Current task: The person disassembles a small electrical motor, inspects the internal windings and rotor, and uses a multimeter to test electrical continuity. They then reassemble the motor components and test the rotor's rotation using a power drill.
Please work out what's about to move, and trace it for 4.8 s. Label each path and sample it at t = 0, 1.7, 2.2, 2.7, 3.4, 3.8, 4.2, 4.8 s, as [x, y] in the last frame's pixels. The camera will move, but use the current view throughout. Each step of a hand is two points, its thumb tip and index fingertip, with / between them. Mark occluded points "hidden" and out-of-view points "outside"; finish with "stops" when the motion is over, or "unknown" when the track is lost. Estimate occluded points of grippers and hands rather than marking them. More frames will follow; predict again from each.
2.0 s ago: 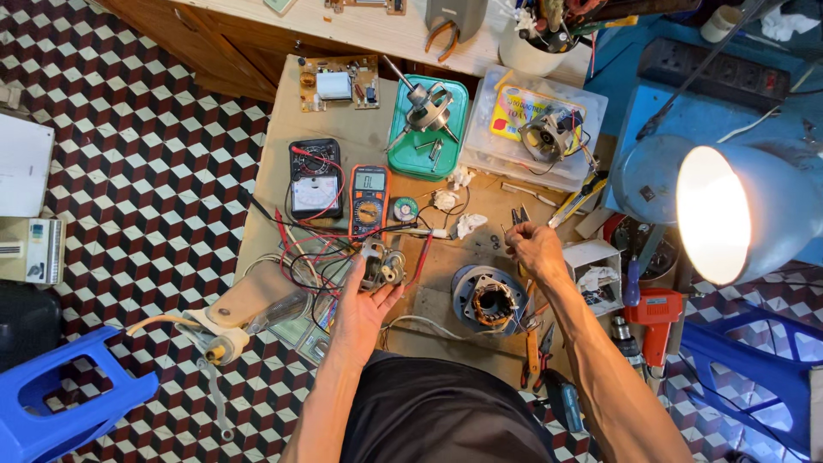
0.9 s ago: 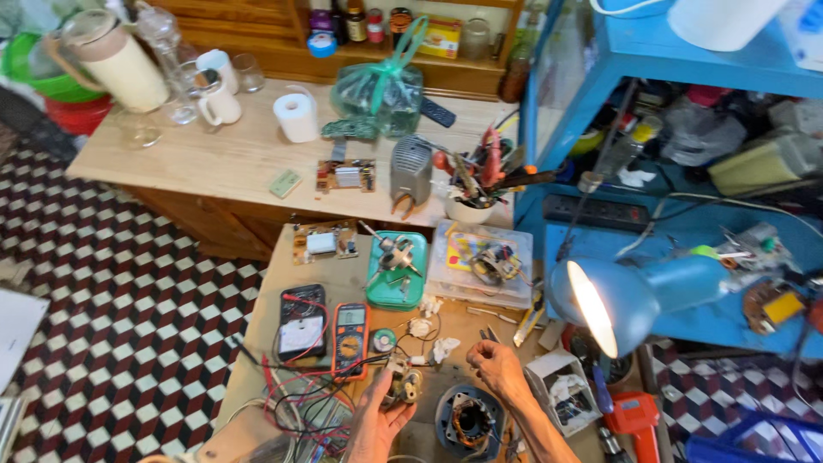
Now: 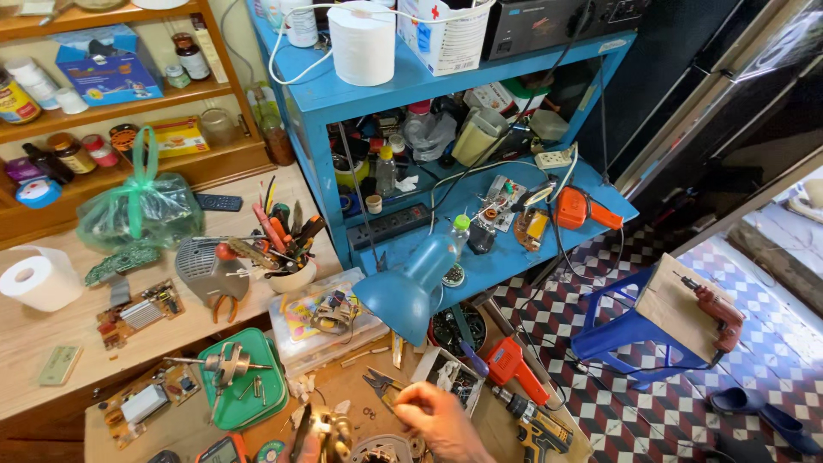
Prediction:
round metal motor end housing: [327, 435] hidden hidden [359, 457] outside [309, 460] [333, 418] [341, 378]
beige plastic cup with parts: [478, 135] [493, 120] [593, 134] [494, 243] [351, 401] [352, 392] [335, 380] [335, 380]
right hand: [399, 408]/[398, 408] [513, 122]/[512, 135] [604, 150]/[594, 162] unknown

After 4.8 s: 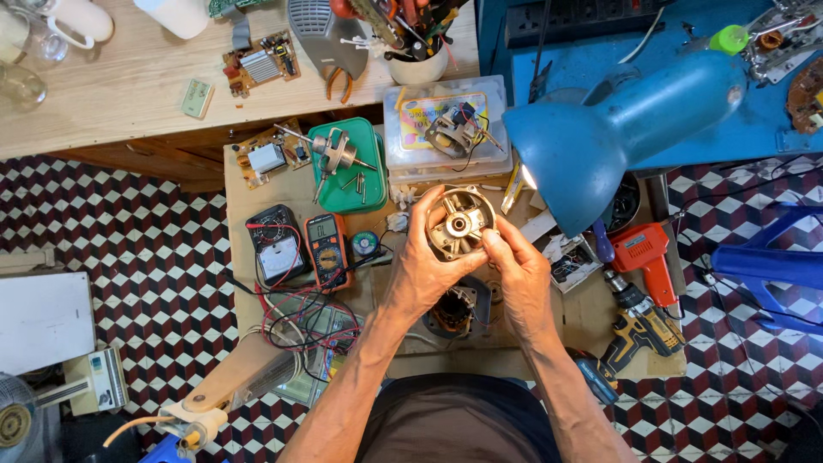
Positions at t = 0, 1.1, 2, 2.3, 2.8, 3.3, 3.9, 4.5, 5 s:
round metal motor end housing: [459, 224] [464, 217] [461, 250] [455, 252] [444, 264] [447, 276] [443, 274] [427, 272] [395, 292]
left hand: [486, 256]/[441, 188] [481, 251]/[446, 179] [443, 256]/[459, 237] [439, 257]/[451, 237] [437, 268]/[434, 232] [447, 284]/[437, 242] [438, 286]/[427, 242] [408, 285]/[412, 256] [369, 292]/[387, 281]
right hand: [491, 236]/[485, 214] [488, 234]/[485, 207] [489, 255]/[480, 228] [485, 263]/[479, 228] [603, 292]/[601, 273] [554, 317]/[549, 299] [506, 308]/[502, 288] [486, 314]/[489, 285] [686, 375]/[672, 358]

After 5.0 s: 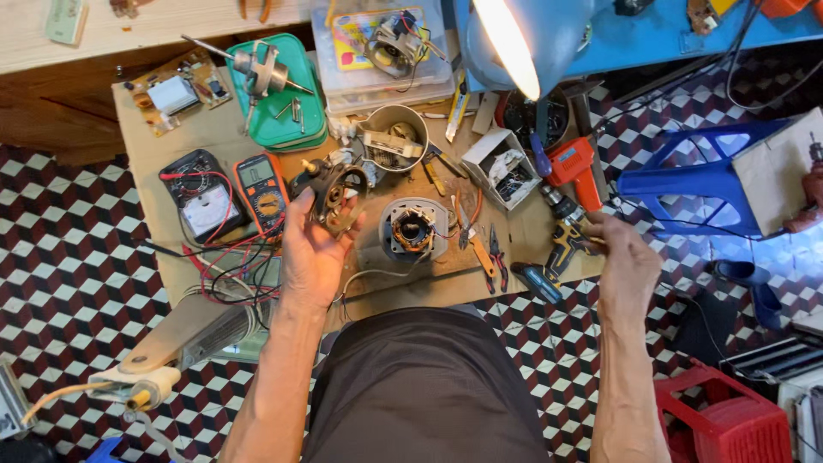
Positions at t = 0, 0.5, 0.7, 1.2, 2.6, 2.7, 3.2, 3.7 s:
round metal motor end housing: [334, 193] [335, 219] [320, 244] [313, 250] [320, 245] [318, 245] [319, 246] [309, 232]
motor stator with copper windings: [414, 231] [414, 231] [414, 231] [414, 231] [414, 231] [414, 231] [385, 208] [393, 223]
left hand: [305, 194]/[323, 185] [304, 224]/[322, 211] [290, 251]/[307, 234] [286, 273]/[307, 250] [290, 268]/[323, 243] [290, 268]/[323, 243] [288, 264]/[310, 240] [277, 240]/[303, 226]
right hand: [608, 224]/[594, 216] [500, 245]/[496, 229] [471, 225]/[467, 204] [398, 234]/[392, 200] [432, 224]/[429, 197] [432, 221]/[431, 195] [364, 231]/[396, 172] [380, 236]/[417, 186]

